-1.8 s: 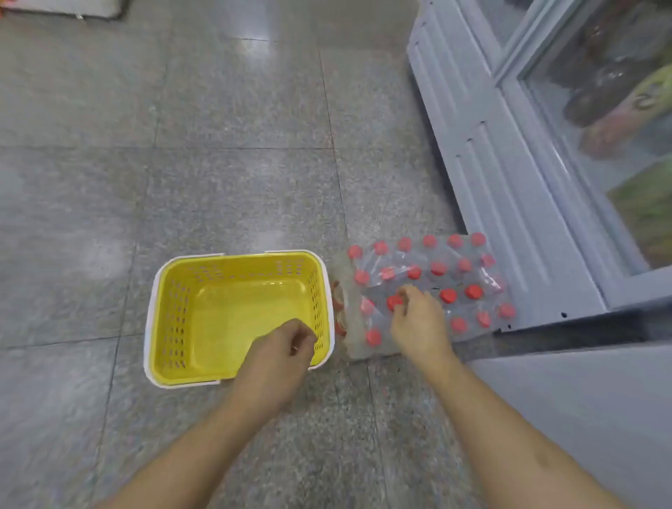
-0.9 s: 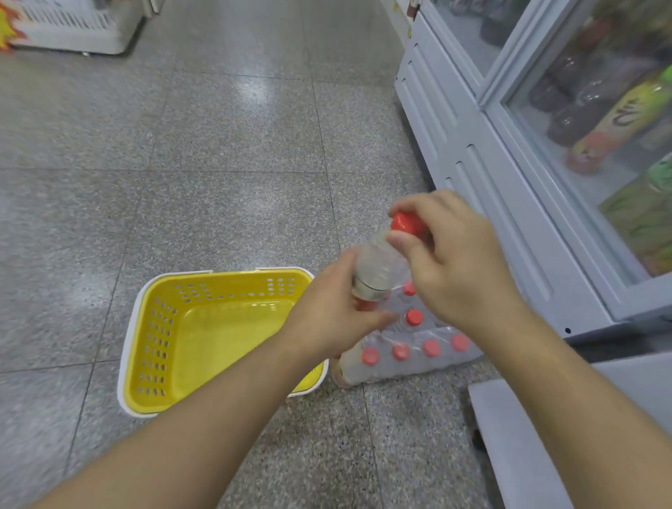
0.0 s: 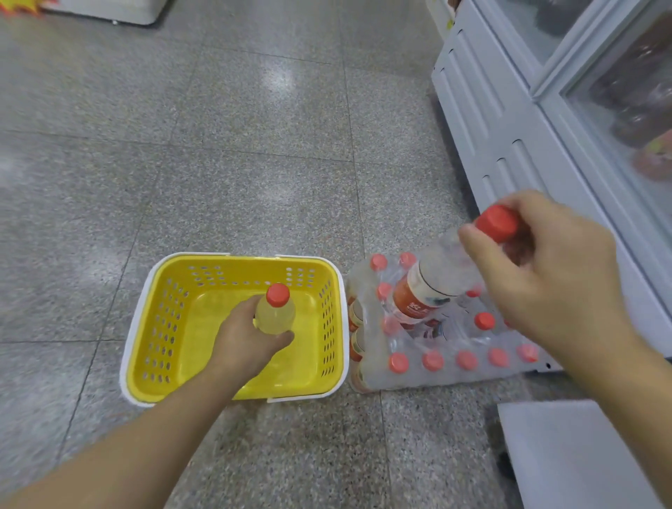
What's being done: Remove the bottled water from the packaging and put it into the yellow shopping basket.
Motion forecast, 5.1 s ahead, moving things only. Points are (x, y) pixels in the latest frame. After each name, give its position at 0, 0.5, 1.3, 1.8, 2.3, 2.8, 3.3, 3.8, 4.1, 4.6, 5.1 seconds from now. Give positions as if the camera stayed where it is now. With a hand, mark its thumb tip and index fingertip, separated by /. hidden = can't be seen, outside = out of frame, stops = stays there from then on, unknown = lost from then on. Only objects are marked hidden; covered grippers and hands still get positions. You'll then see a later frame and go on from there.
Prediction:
red-capped water bottle: (274, 316) (271, 288) (282, 279) stops
red-capped water bottle: (443, 273) (310, 289) (315, 286) stops
red-capped water bottle: hidden hidden hidden (414, 300) (440, 306) (269, 285) (219, 283) (216, 281) (216, 281) (211, 275) (211, 275)
red-capped water bottle: hidden hidden hidden hidden (475, 304) (321, 279) (246, 288) (241, 280) (242, 283) (249, 275) (249, 275)
left hand: (295, 336)/(278, 306) (294, 301)/(277, 279) (335, 322)/(330, 336) (413, 329)/(424, 326) (449, 300)/(446, 289) (275, 250)/(258, 239) (224, 270)/(213, 260) (207, 267)/(205, 253) (204, 270)/(199, 248) (414, 297)/(414, 296) (442, 336)/(443, 329)
right hand: (466, 227)/(491, 234) (313, 270)/(324, 266) (442, 325)/(449, 307) (416, 309)/(417, 291) (455, 302)/(461, 290) (319, 255)/(320, 233) (255, 275)/(243, 266) (255, 261)/(238, 260) (259, 275)/(240, 256) (449, 313)/(442, 316) (453, 315)/(458, 287)

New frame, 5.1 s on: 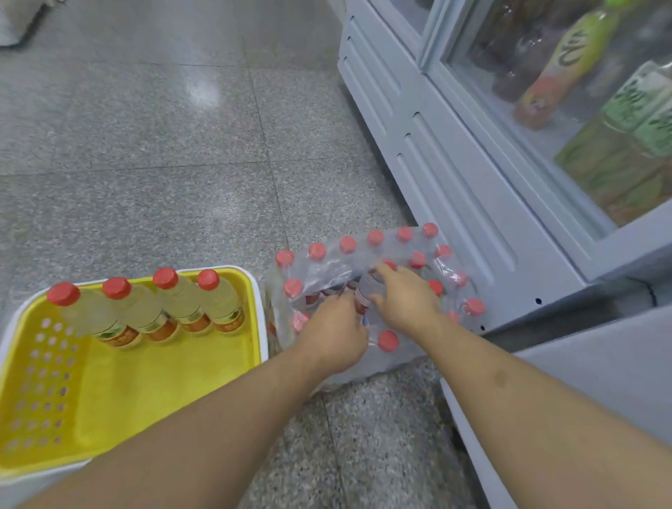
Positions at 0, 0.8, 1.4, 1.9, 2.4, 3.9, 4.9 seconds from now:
red-capped water bottle: hidden hidden (303, 275) (37, 361) (68, 327) (62, 341) (62, 341)
red-capped water bottle: hidden (374, 305) (378, 256) (97, 366) (106, 377) (55, 387) (55, 387)
left hand: (354, 322)/(358, 314) (343, 305)/(352, 278) (279, 201)/(267, 188) outside (3, 285)/outside (98, 271)/(108, 282) (349, 317)/(336, 297)
right hand: (372, 297)/(373, 268) (365, 313)/(370, 303) (365, 210)/(365, 177) (21, 363)/(16, 337) (27, 370)/(27, 361) (250, 309)/(227, 314) (409, 291)/(408, 265)

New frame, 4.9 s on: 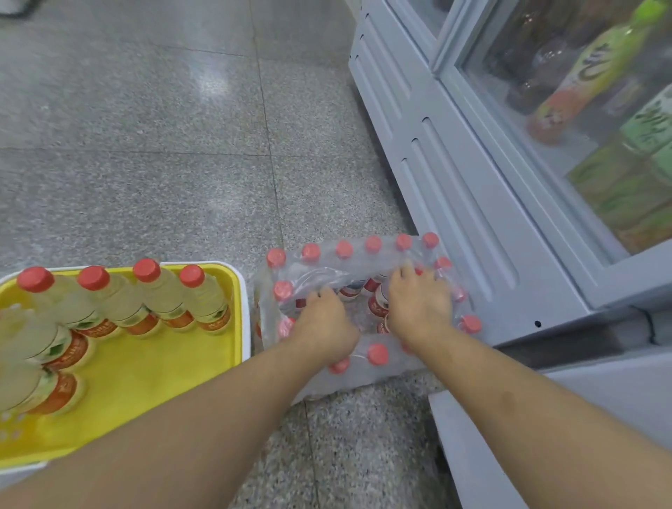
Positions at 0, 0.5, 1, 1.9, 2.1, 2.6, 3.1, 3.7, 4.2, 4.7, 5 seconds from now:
red-capped water bottle: hidden hidden hidden (74, 316) (58, 358) (77, 341) (79, 334) (71, 346) stops
red-capped water bottle: hidden (374, 293) (371, 296) (136, 350) (104, 362) (114, 341) (111, 341) (119, 338) (125, 335) stops
left hand: (339, 327)/(327, 304) (340, 331)/(339, 319) (347, 321)/(346, 296) (75, 278)/(53, 303) (57, 327)/(48, 345) (49, 333)/(50, 320) (34, 340)/(30, 324) (91, 353)/(95, 315) (335, 357)/(339, 338) (338, 352)/(352, 343) (340, 346)/(351, 339)
right hand: (404, 303)/(405, 275) (388, 302)/(371, 279) (394, 298)/(361, 284) (19, 278)/(96, 265) (36, 330)/(79, 312) (98, 340)/(99, 324) (88, 335)/(94, 315) (152, 351)/(145, 332) (383, 331)/(392, 351) (394, 342)/(402, 349) (388, 309)/(395, 311)

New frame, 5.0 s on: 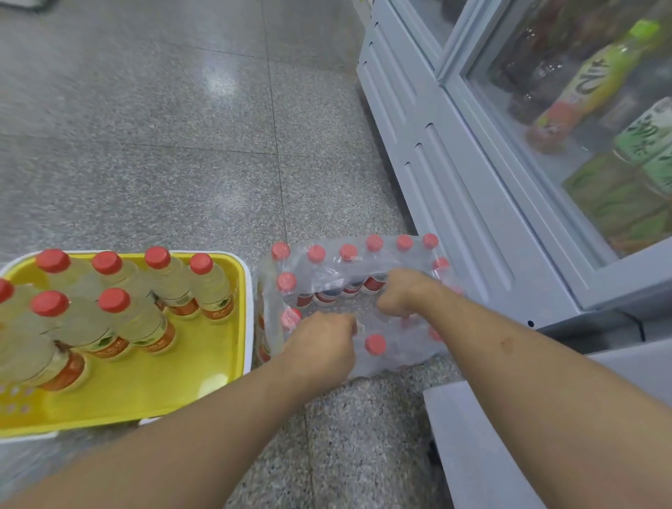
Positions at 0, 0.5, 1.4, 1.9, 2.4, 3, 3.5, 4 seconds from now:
red-capped water bottle: hidden (347, 256) (175, 310) (178, 316) stops
red-capped water bottle: hidden hidden hidden hidden (394, 295) (365, 262) (82, 359) (77, 371)
left hand: (340, 336)/(350, 331) (363, 276)/(326, 222) (200, 325)/(204, 306) (353, 339)/(351, 324) (347, 329)/(343, 327) (357, 298)/(322, 233) (67, 401)/(69, 374) (61, 397)/(34, 393)
right hand: (388, 304)/(394, 306) (331, 206)/(355, 221) (261, 290)/(252, 287) (416, 305)/(424, 279) (406, 306)/(406, 295) (341, 246)/(360, 235) (11, 358)/(26, 336) (77, 369)/(51, 343)

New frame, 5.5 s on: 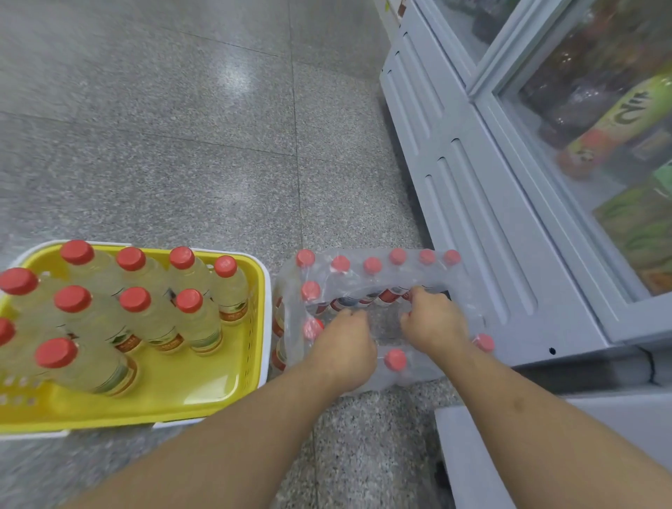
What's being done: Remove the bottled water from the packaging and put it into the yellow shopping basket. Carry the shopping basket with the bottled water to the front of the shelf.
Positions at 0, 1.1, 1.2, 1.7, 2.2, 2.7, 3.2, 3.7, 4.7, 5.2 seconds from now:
yellow shopping basket: (128, 338) (128, 338) (128, 338) (128, 338) (128, 338) (128, 338) (128, 338) (49, 413) hidden outside
red-capped water bottle: hidden (122, 362) (119, 362) (331, 24) stops
left hand: (366, 335)/(365, 324) (125, 396)/(125, 332) (119, 394)/(122, 335) outside outside/(3, 327) outside outside outside unknown
right hand: (410, 310)/(415, 304) (109, 358)/(114, 347) (111, 357)/(111, 345) (239, 355)/(248, 331) (249, 339)/(273, 316) (247, 343)/(267, 331) (234, 337)/(242, 360) (224, 333)/(223, 363) unknown

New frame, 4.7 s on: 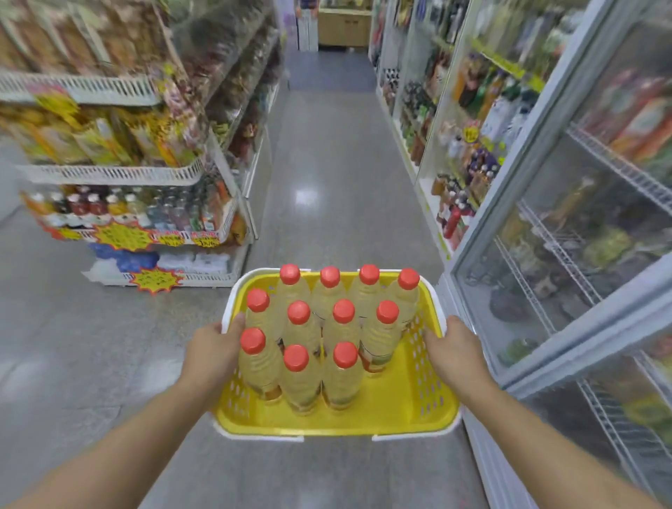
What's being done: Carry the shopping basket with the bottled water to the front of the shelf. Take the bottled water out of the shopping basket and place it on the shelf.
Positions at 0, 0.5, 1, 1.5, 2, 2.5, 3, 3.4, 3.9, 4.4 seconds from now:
yellow shopping basket: (336, 359) (346, 168) (365, 99) (381, 69) (406, 90) (412, 170) (421, 207) (422, 208) (422, 197) (422, 197)
red-capped water bottle: (402, 297) (402, 297) (402, 297) (402, 297) (402, 297) (402, 297) (402, 297) (402, 297) (402, 297) (436, 211)
left hand: (244, 311)/(245, 339) (298, 146)/(297, 166) (335, 85)/(331, 101) (366, 62)/(362, 73) (404, 88)/(395, 95) (413, 167)/(407, 169) (422, 203)/(418, 204) (424, 203)/(418, 207) (425, 194)/(423, 194) (428, 207)/(432, 205)
right hand: (427, 330)/(437, 337) (408, 179)/(413, 185) (412, 114)/(419, 120) (417, 92)/(421, 98) (431, 120)/(433, 126) (422, 197)/(421, 198) (430, 233)/(430, 234) (432, 234)/(431, 236) (429, 222)/(442, 218) (440, 211)/(441, 209)

